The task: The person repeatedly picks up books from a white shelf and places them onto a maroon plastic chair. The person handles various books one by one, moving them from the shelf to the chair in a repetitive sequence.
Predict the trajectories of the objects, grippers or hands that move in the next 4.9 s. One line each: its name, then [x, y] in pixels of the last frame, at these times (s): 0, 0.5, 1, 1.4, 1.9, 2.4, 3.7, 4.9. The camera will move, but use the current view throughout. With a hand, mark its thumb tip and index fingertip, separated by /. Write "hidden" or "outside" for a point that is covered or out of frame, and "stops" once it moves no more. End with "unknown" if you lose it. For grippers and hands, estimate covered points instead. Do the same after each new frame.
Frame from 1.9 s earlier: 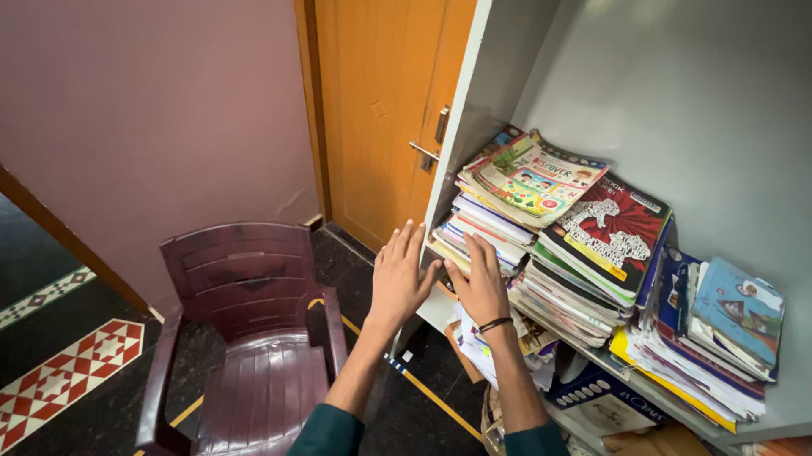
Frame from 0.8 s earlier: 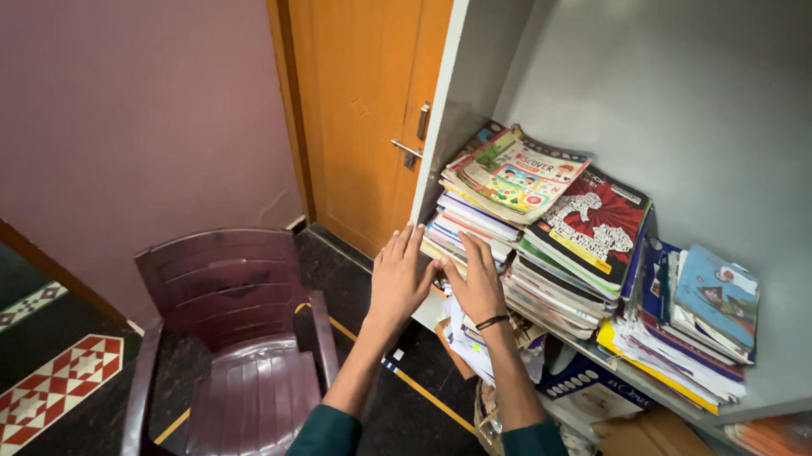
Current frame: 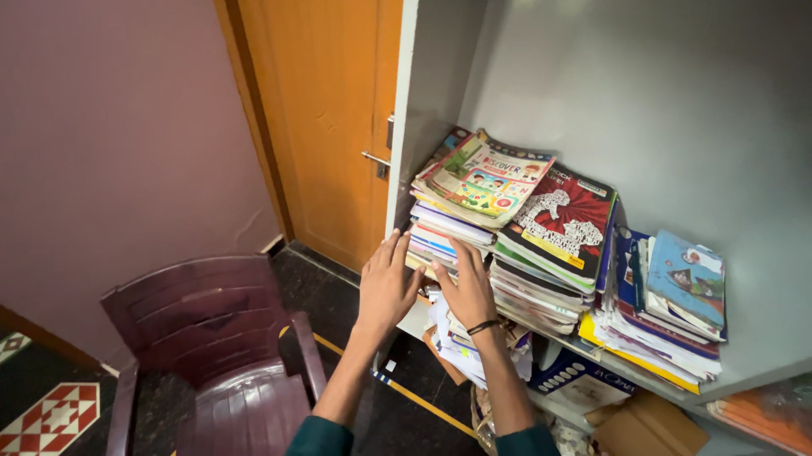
colorful Discover book bundle: [486, 176] [486, 176] [500, 178] [497, 179] [496, 187] [488, 166] [233, 334] [227, 423]
left hand: [423, 269]/[404, 234] [450, 233]/[434, 199] [460, 191]/[450, 159] [451, 181]/[444, 158] [447, 176]/[431, 163] [438, 166]/[443, 166] [184, 370]/[194, 359] [210, 448]/[200, 452]
right hand: [436, 264]/[452, 237] [483, 241]/[502, 218] [520, 213]/[547, 200] [513, 204]/[522, 199] [514, 205]/[522, 193] [527, 200]/[533, 193] [285, 353]/[293, 330] [254, 435]/[256, 419]

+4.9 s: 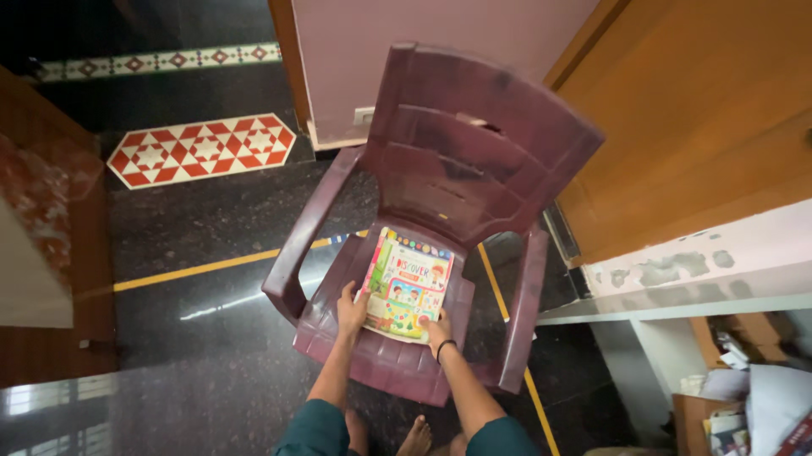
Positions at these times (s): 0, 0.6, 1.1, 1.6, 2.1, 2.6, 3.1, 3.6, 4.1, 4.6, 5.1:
colorful Discover book bundle: [407, 285] [553, 330] [553, 330] [553, 330] [553, 330] [553, 330] [553, 330] [553, 330] hidden hidden hidden
orange book with tree illustration: outside outside outside outside outside outside hidden [653, 195] [397, 283] [402, 272] [426, 307]
left hand: [369, 288]/[354, 279] [555, 257]/[549, 238] outside outside outside outside outside [507, 248]/[513, 238] [363, 309]/[365, 304] [371, 300]/[362, 293] [494, 263]/[494, 265]
right hand: [415, 313]/[423, 297] [548, 293]/[547, 276] outside outside outside outside outside [637, 322]/[631, 279] [421, 333]/[425, 312] [413, 325]/[418, 307] [489, 310]/[480, 302]

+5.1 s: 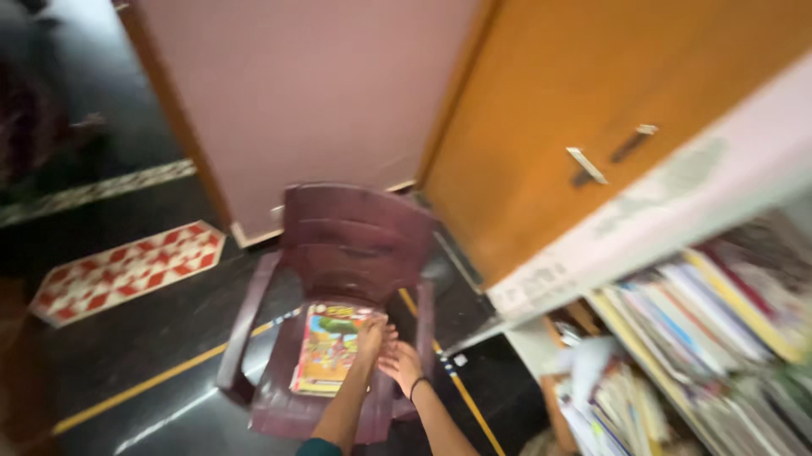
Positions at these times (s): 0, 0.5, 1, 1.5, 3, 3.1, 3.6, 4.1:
Zero Hero Spoken English book: [761, 266] [761, 266] [761, 266] [780, 261] [632, 307] [577, 288] [354, 303] [332, 346]
left hand: [388, 310]/[390, 311] [630, 290]/[629, 263] [746, 277]/[782, 258] [742, 293]/[771, 284] [541, 304]/[551, 280] [494, 294]/[500, 271] [323, 342]/[316, 323] [312, 373]/[307, 355]
right hand: [389, 344]/[384, 340] [639, 304]/[626, 294] [770, 339]/[743, 327] [783, 323]/[755, 318] [578, 363]/[598, 362] [539, 351]/[556, 347] [378, 346]/[386, 330] [351, 373]/[354, 367]

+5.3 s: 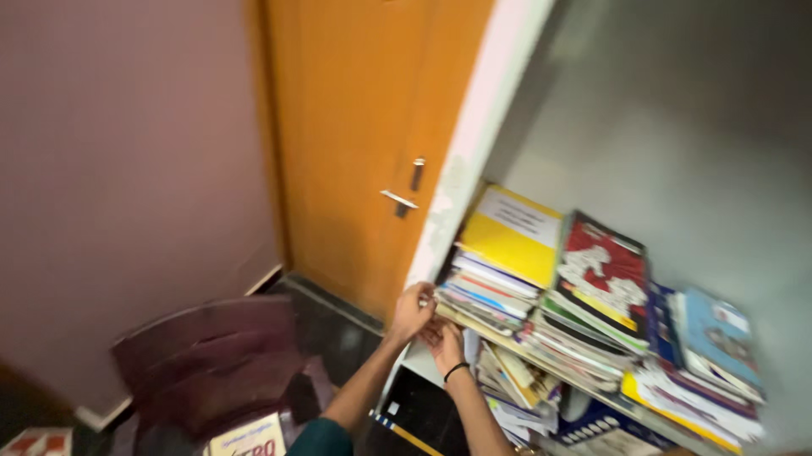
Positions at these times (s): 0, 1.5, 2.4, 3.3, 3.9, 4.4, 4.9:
yellow book with white label: [513, 233] [493, 270] [365, 351] outside outside outside outside
left hand: [433, 301]/[430, 286] [467, 271]/[455, 263] [317, 395]/[319, 378] outside outside [252, 446]/[242, 440] [390, 319]/[386, 306]
right hand: [439, 314]/[430, 311] [519, 320]/[513, 313] [397, 401]/[392, 385] outside outside outside/[275, 448] [392, 337]/[385, 331]

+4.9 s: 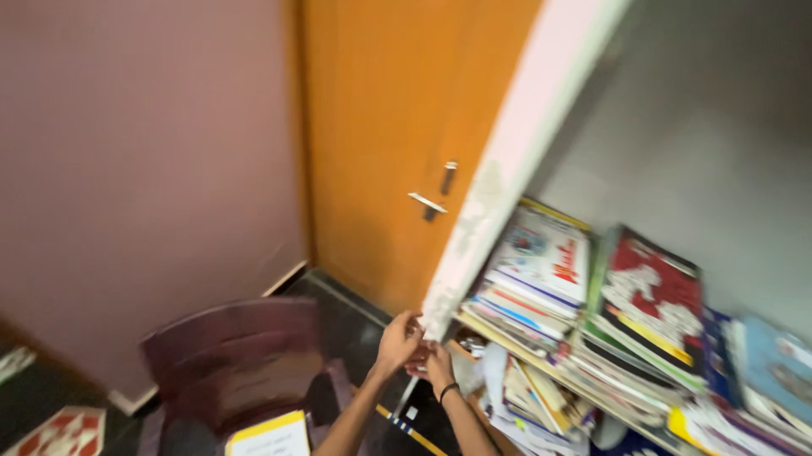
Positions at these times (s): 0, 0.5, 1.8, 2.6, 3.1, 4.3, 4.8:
white book with red number 1: [542, 252] [542, 252] [540, 313] [348, 431] outside outside outside
left hand: [422, 330]/[418, 315] [532, 297]/[551, 272] [501, 332]/[495, 322] outside/[312, 455] outside [381, 377]/[377, 363] [538, 323]/[550, 290]
right hand: [422, 347]/[415, 340] [541, 323]/[529, 323] [558, 367]/[560, 356] outside outside [424, 383]/[421, 370] [559, 365]/[555, 352]

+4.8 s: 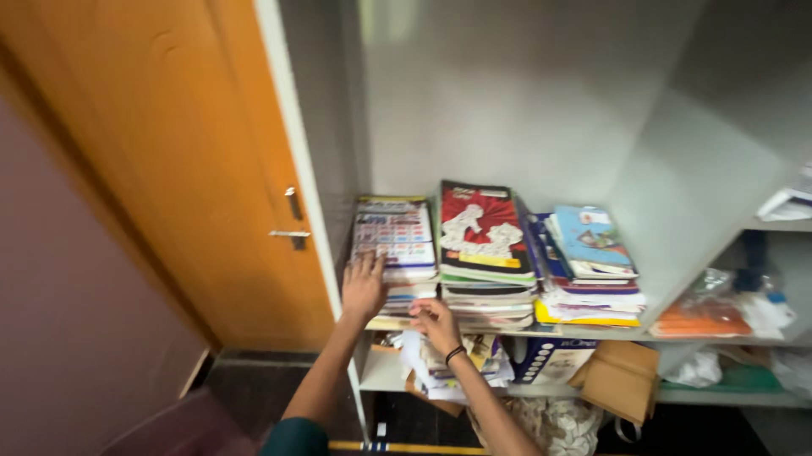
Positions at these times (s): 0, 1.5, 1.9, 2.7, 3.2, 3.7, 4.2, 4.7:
book with 990 and number grid: [393, 234] [392, 271] [396, 285] [354, 369] outside outside outside outside
left hand: [384, 285]/[380, 254] [355, 286]/[334, 284] [370, 312]/[359, 303] [318, 416]/[312, 390] outside outside outside outside
right hand: [419, 309]/[414, 301] [421, 297]/[421, 291] [431, 315]/[432, 306] [392, 422]/[397, 405] outside outside outside outside

